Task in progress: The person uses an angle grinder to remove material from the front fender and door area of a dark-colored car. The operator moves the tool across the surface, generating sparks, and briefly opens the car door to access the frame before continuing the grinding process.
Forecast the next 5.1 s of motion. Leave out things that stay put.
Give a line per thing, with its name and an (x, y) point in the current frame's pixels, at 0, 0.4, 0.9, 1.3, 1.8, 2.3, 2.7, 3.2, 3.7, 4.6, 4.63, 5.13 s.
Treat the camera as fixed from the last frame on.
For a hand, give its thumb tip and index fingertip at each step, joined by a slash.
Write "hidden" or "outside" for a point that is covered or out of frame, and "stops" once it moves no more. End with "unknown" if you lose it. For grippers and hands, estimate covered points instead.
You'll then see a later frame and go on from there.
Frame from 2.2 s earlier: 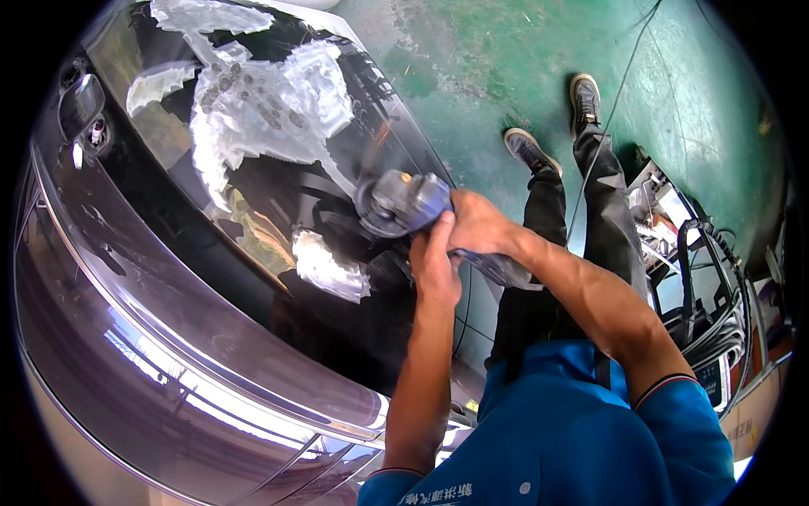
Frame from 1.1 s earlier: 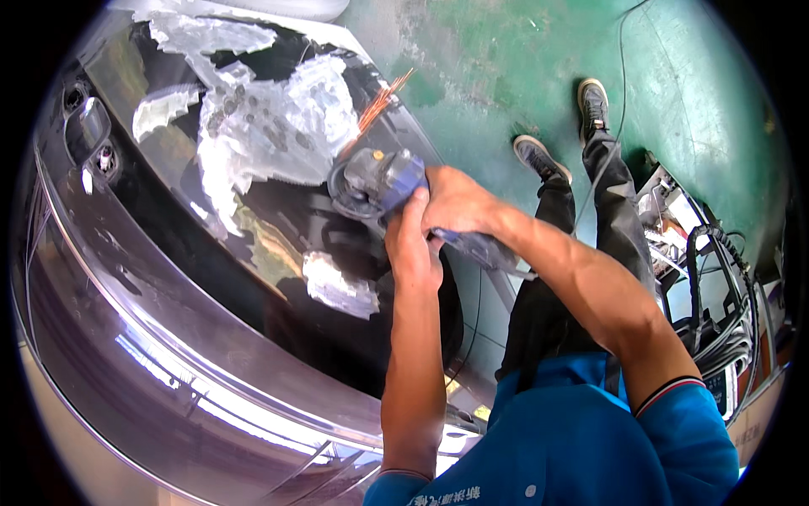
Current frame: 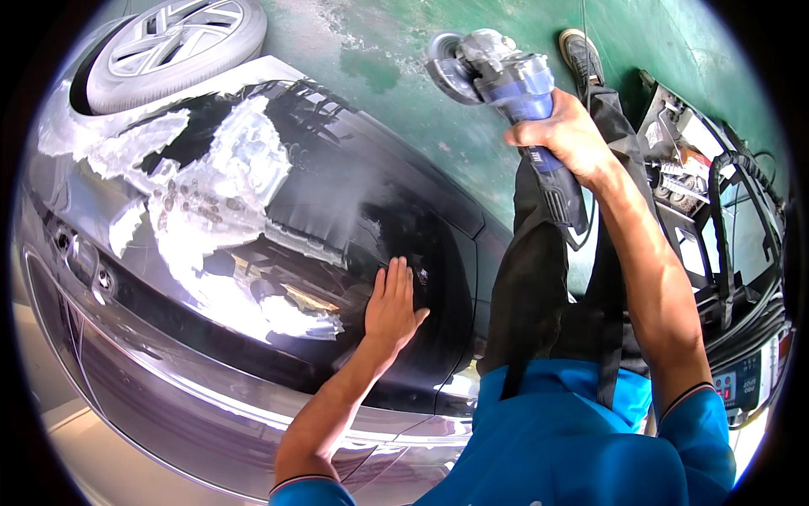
blue and grey angle grinder: (525, 104) (562, 93) (499, 172) (449, 267) (448, 259) (413, 218) (389, 185) (363, 172) (393, 189) (348, 147) (340, 144) (413, 123)
left hand: (426, 309)/(409, 267) (381, 206)/(351, 175) (473, 313)/(453, 295) (452, 271)/(467, 260) (453, 252)/(460, 249) (421, 216)/(432, 215) (391, 185)/(405, 187) (364, 174)/(375, 172) (393, 183)/(403, 183) (348, 140)/(362, 143) (347, 141)/(362, 143) (443, 215)/(425, 203)
right hand: (514, 137)/(521, 116) (548, 112)/(551, 96) (493, 201)/(500, 184) (463, 292)/(465, 266) (462, 279)/(462, 261) (423, 240)/(436, 229) (399, 208)/(411, 195) (375, 199)/(387, 187) (393, 196)/(399, 181) (355, 165)/(364, 161) (354, 165)/(364, 161) (408, 149)/(418, 141)

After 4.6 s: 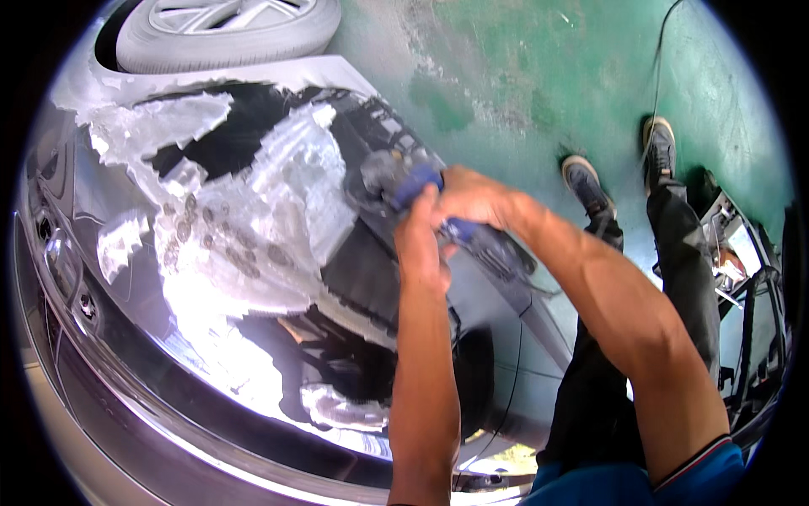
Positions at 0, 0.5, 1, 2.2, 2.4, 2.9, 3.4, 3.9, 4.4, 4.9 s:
blue and grey angle grinder: (421, 196) (522, 202) (628, 163) (702, 146) (686, 144) (675, 147) (566, 196) (429, 267) (399, 251) (403, 243)
left hand: (435, 197)/(444, 200) (516, 304)/(494, 282) (368, 198)/(335, 157) (439, 316)/(419, 263) (410, 270)/(385, 219) (368, 290)/(337, 235) (490, 354)/(464, 315) (446, 279)/(452, 260) (415, 259)/(422, 244) (416, 252)/(421, 238)
right hand: (438, 230)/(443, 223) (513, 233)/(519, 221) (621, 183)/(611, 169) (699, 154)/(682, 139) (681, 152)/(663, 135) (670, 162)/(656, 147) (560, 240)/(561, 210) (446, 306)/(454, 270) (418, 290)/(425, 253) (424, 285)/(429, 251)

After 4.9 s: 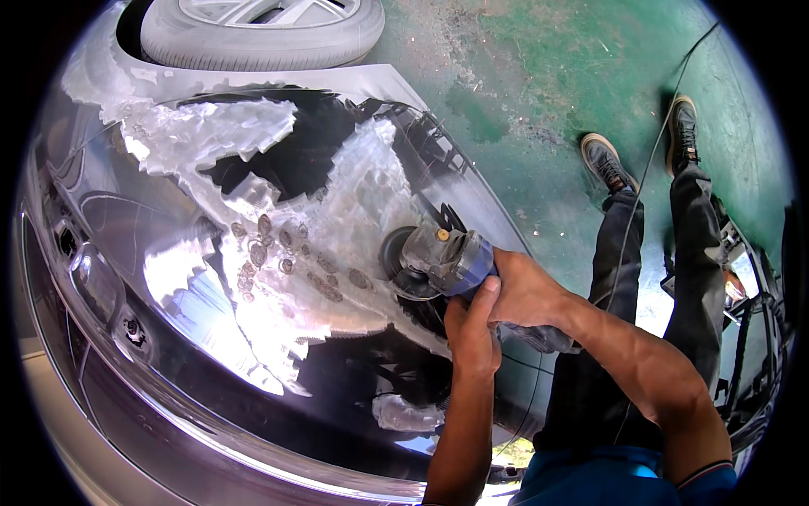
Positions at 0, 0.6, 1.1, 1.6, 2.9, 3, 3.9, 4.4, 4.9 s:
blue and grey angle grinder: (469, 269) (506, 247) (504, 81) (427, 8) (447, 179) (458, 158) (461, 137) (468, 187) (430, 173)
left hand: (487, 282)/(484, 266) (522, 264)/(521, 239) (518, 266)/(475, 255) (397, 292)/(358, 333) (477, 159)/(455, 161) (479, 150)/(459, 153) (486, 129)/(473, 133) (490, 171)/(471, 176) (460, 159)/(446, 167)
right hand: (486, 309)/(488, 275) (516, 281)/(520, 241) (520, 136)/(506, 106) (429, 25)/(410, 15) (473, 181)/(444, 159) (478, 175)/(450, 150) (485, 150)/(463, 125) (488, 193)/(459, 172) (461, 196)/(428, 160)

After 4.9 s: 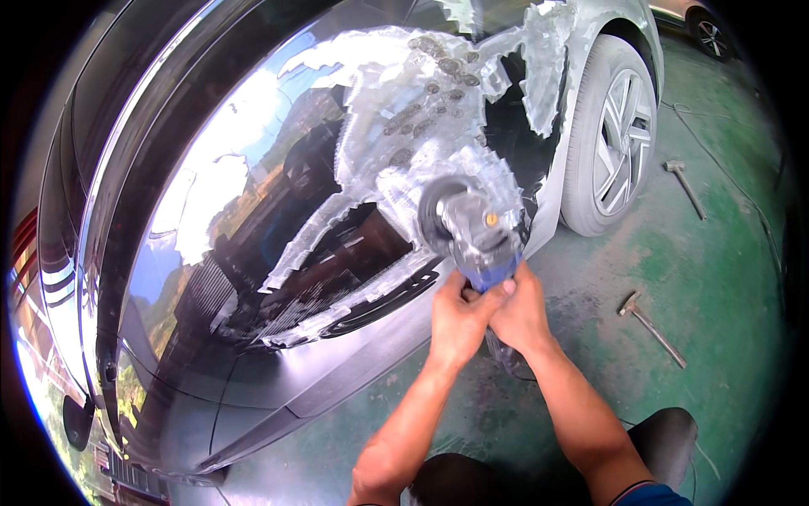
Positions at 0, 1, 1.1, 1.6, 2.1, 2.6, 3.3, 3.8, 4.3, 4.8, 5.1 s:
blue and grey angle grinder: (487, 258) (450, 246) (431, 280) (484, 217) (480, 256) (502, 242) (527, 225) (534, 224) (534, 219) (537, 175) (544, 170)
left hand: (509, 283)/(490, 275) (484, 263)/(460, 246) (478, 281)/(454, 263) (508, 247)/(483, 239) (507, 275)/(492, 260) (520, 263)/(508, 248) (542, 245)/(531, 237) (555, 238)/(538, 231) (558, 235)/(540, 234) (560, 189)/(537, 202) (566, 182)/(546, 199)
right hand: (464, 291)/(494, 258) (447, 281)/(456, 247) (444, 300)/(451, 262) (473, 257)/(487, 225) (481, 285)/(500, 262) (496, 268)/(518, 246) (519, 252)/(538, 229) (532, 245)/(547, 226) (534, 244)/(548, 226) (534, 208)/(529, 195) (541, 201)/(531, 192)

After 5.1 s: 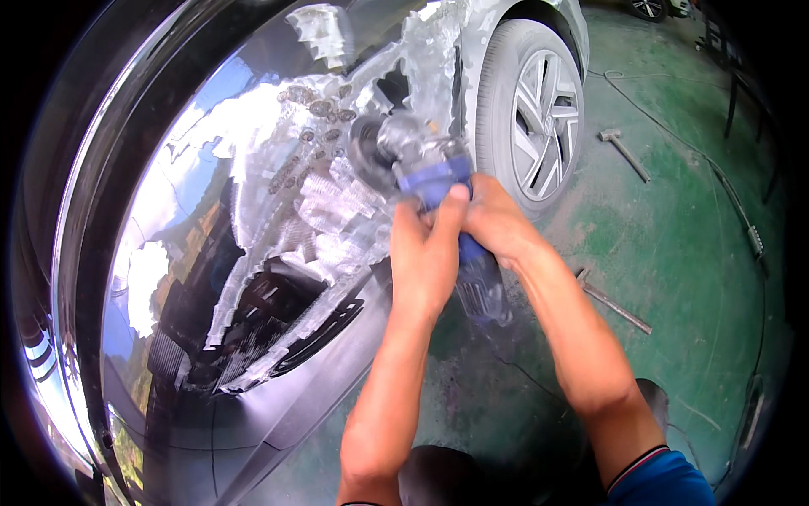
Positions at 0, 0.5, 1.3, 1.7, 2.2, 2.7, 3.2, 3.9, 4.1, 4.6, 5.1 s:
blue and grey angle grinder: (437, 185) (437, 248) (406, 226) (416, 214) (456, 237) (472, 269) (459, 260) (455, 273) (415, 258) (388, 241) (399, 232)
left hand: (458, 195)/(448, 212) (453, 259)/(445, 257) (435, 254)/(431, 237) (439, 245)/(434, 229) (470, 265)/(465, 257) (486, 285)/(482, 281) (474, 282)/(468, 277) (467, 291)/(461, 285) (442, 279)/(435, 267) (416, 263)/(403, 249) (424, 244)/(401, 250)
right hand: (436, 219)/(430, 208) (439, 269)/(444, 250) (419, 258)/(439, 232) (425, 248)/(444, 224) (454, 270)/(473, 249) (474, 294)/(490, 277) (459, 290)/(476, 273) (449, 298)/(466, 278) (419, 287)/(438, 261) (391, 275)/(415, 242) (393, 273)/(398, 239)

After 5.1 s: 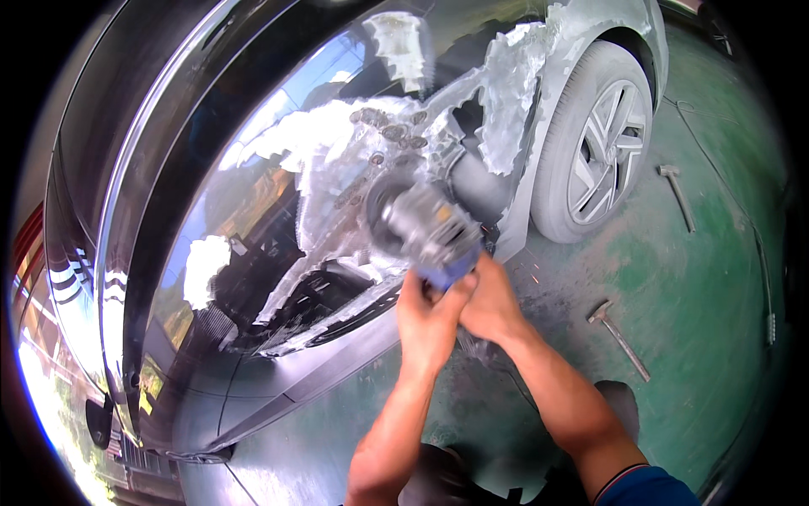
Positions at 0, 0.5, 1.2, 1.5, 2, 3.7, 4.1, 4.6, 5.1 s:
blue and grey angle grinder: (442, 256) (432, 248) (407, 283) (399, 275) (398, 269) (442, 275) (433, 270) (416, 262) (429, 252)
left hand: (463, 278)/(441, 272) (460, 264)/(436, 265) (437, 292)/(418, 295) (422, 295)/(403, 288) (415, 299)/(395, 285) (458, 297)/(442, 287) (441, 290)/(403, 290) (428, 272)/(404, 273) (439, 247)/(426, 266)
right hand: (430, 291)/(441, 257) (429, 280)/(427, 253) (409, 313)/(418, 280) (399, 306)/(409, 277) (398, 309)/(408, 279) (409, 301)/(446, 293) (399, 294)/(413, 299) (395, 271)/(413, 279) (415, 259)/(440, 268)

